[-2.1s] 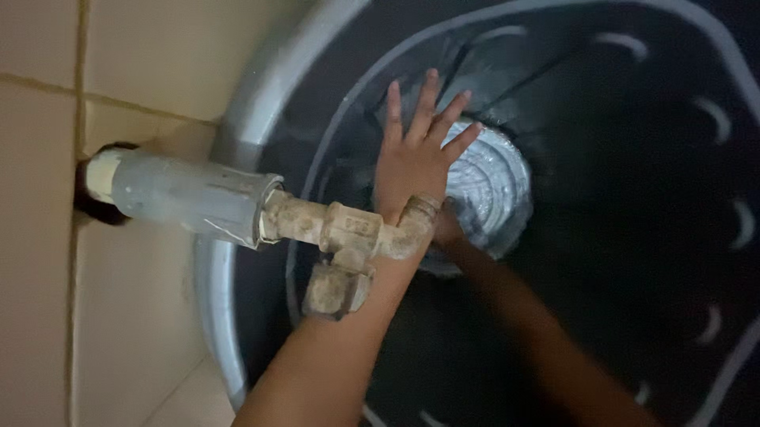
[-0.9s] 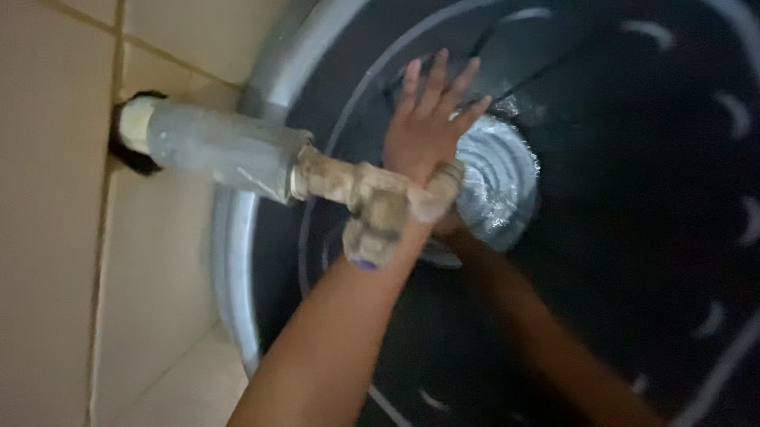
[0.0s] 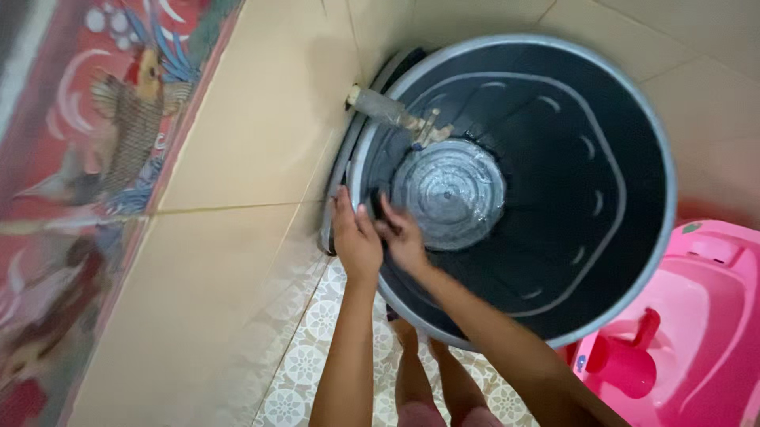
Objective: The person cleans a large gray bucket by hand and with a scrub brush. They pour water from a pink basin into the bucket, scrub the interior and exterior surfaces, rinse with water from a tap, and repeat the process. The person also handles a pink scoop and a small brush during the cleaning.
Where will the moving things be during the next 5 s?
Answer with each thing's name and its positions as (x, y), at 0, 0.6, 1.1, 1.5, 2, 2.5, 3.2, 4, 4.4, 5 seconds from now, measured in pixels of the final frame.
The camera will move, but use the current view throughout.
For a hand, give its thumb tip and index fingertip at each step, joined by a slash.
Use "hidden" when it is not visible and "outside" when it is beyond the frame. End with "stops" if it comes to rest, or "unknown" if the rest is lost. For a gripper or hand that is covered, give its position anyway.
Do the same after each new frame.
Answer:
large gray bucket: (505, 192) (509, 190) (514, 193) (480, 202) stops
dark scrub brush: (380, 208) (402, 145) (389, 166) (441, 249) (485, 182) (479, 193) (471, 209) (493, 193) (479, 210) hidden
left hand: (360, 205)/(340, 184) (355, 209)/(344, 187) (355, 207)/(343, 184) (386, 214)/(383, 181) (438, 169)/(475, 151) (466, 135)/(483, 117) (449, 162)/(480, 139) (448, 167)/(483, 133) stops
right hand: (383, 218)/(391, 189) (388, 156)/(399, 139) (385, 184)/(390, 171) (448, 259)/(438, 240) (477, 188)/(489, 178) (427, 180)/(432, 176) (470, 209)/(472, 206) (492, 198)/(499, 193) (467, 203)/(483, 201) (454, 240)/(465, 221)

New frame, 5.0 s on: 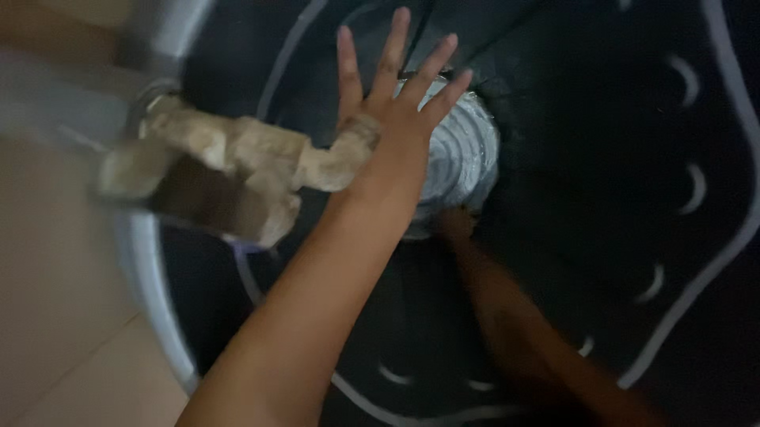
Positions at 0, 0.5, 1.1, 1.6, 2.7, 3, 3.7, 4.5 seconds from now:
left hand: (392, 162)/(467, 73) (433, 116)/(459, 27) (462, 60)/outside (442, 92)/(439, 29) (436, 100)/(437, 31) (407, 83)/(435, 34) (408, 81)/(411, 33) (403, 84)/(436, 27)
right hand: (434, 219)/(446, 190) (400, 209)/(402, 179) (398, 216)/(397, 187) (448, 156)/(459, 135) (416, 203)/(418, 188) (416, 226)/(414, 214) (434, 172)/(441, 151) (442, 143)/(456, 118)

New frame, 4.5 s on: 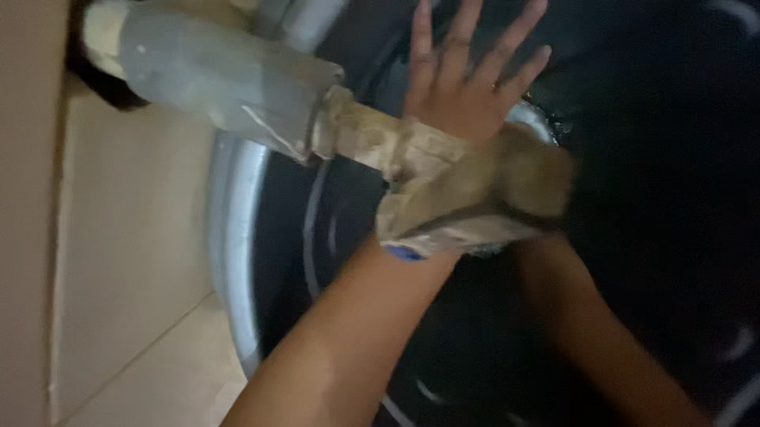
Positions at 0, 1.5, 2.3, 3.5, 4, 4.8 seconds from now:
large gray bucket: (517, 213) (517, 213) (612, 303) outside outside outside
left hand: (492, 98)/(543, 43) (516, 55)/(579, 9) (358, 382)/(297, 344) outside outside outside
right hand: (495, 159)/(513, 136) (390, 219)/(390, 208) outside unknown

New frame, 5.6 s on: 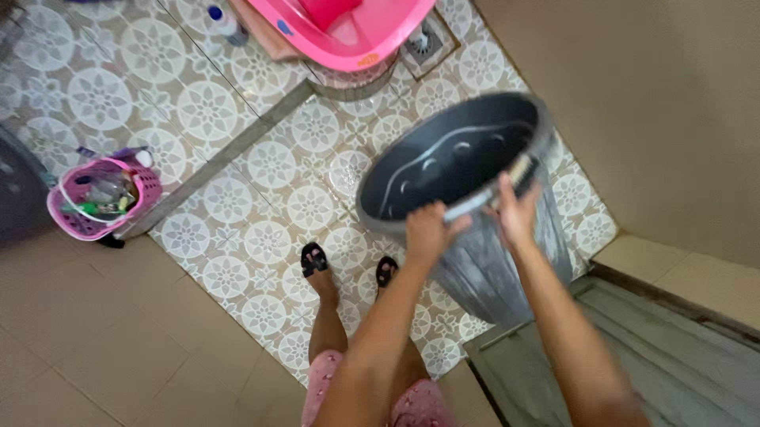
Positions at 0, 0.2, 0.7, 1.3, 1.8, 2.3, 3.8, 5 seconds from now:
large gray bucket: (469, 208) (456, 196) (419, 180) (396, 182) (390, 167) (387, 170) (200, 299) (191, 316)
dark scrub brush: (517, 177) (457, 143) (407, 145) (358, 103) (310, 72) (309, 75) (291, 247) outside
left hand: (472, 224)/(442, 223) (431, 188)/(404, 193) (413, 192)/(389, 202) (369, 159)/(350, 171) (335, 133)/(323, 145) (331, 133)/(320, 146) (310, 361)/(293, 362) outside
right hand: (504, 179)/(523, 174) (448, 148)/(469, 140) (402, 157)/(409, 129) (354, 116)/(357, 87) (309, 89)/(311, 60) (306, 92)/(309, 61) (304, 255)/(295, 240) outside

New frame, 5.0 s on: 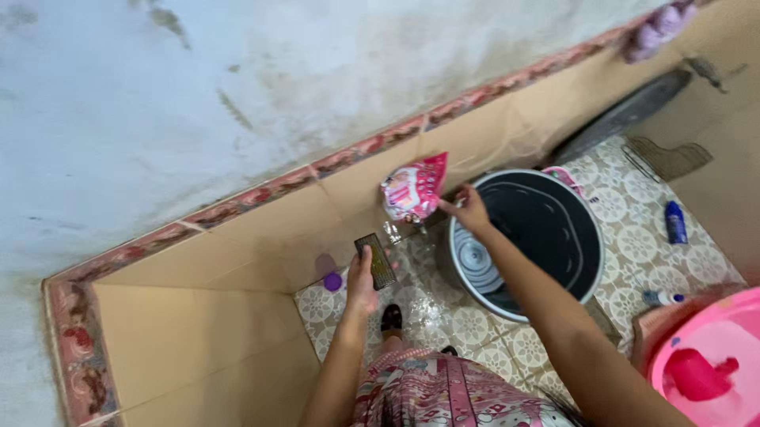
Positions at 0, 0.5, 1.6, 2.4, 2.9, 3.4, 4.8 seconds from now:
dark scrub brush: (375, 261) (342, 253) (420, 221) (368, 241) (370, 247) (380, 243) (515, 175)
pink detergent pouch: (413, 190) (409, 199) (448, 190) (443, 184) (410, 195) (412, 192) (395, 197)
left hand: (366, 248)/(377, 247) (332, 239)/(344, 240) (393, 203)/(421, 201) (344, 230)/(371, 232) (346, 236)/(373, 235) (357, 230)/(383, 230) (452, 241)/(444, 225)
right hand: (437, 203)/(454, 184) (434, 195)/(433, 189) (487, 181)/(499, 177) (470, 189)/(465, 185) (430, 187)/(426, 185) (428, 191)/(430, 181) (508, 178)/(518, 166)

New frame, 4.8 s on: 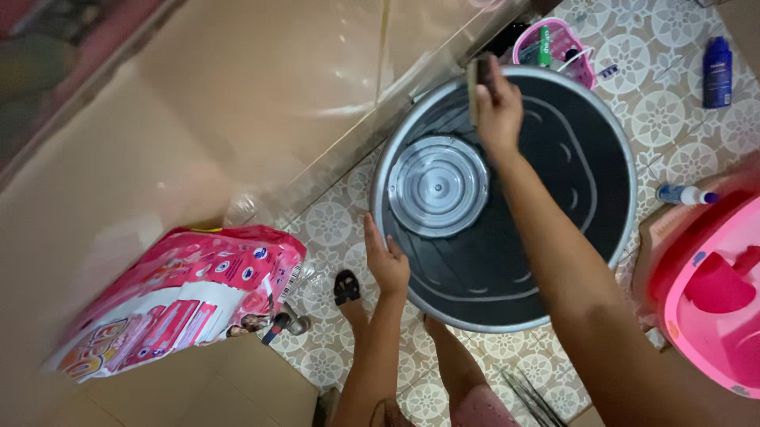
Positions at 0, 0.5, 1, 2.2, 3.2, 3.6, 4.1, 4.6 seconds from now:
large gray bucket: (503, 199) (516, 205) (511, 210) (517, 192) (506, 192) (504, 199) (585, 213) (687, 201)
dark scrub brush: (482, 85) (511, 70) (486, 106) (406, 206) (429, 258) (606, 304) outside outside
left hand: (388, 238)/(367, 216) (400, 244)/(381, 219) (405, 241)/(380, 220) (400, 235)/(384, 218) (415, 233)/(390, 210) (449, 267)/(423, 231) (561, 272)/(552, 237) (687, 274)/(672, 221)
right hand: (470, 93)/(487, 61) (494, 75)/(501, 73) (475, 108)/(513, 99) (408, 218)/(417, 192) (431, 262)/(428, 243) (608, 305)/(624, 293) outside outside

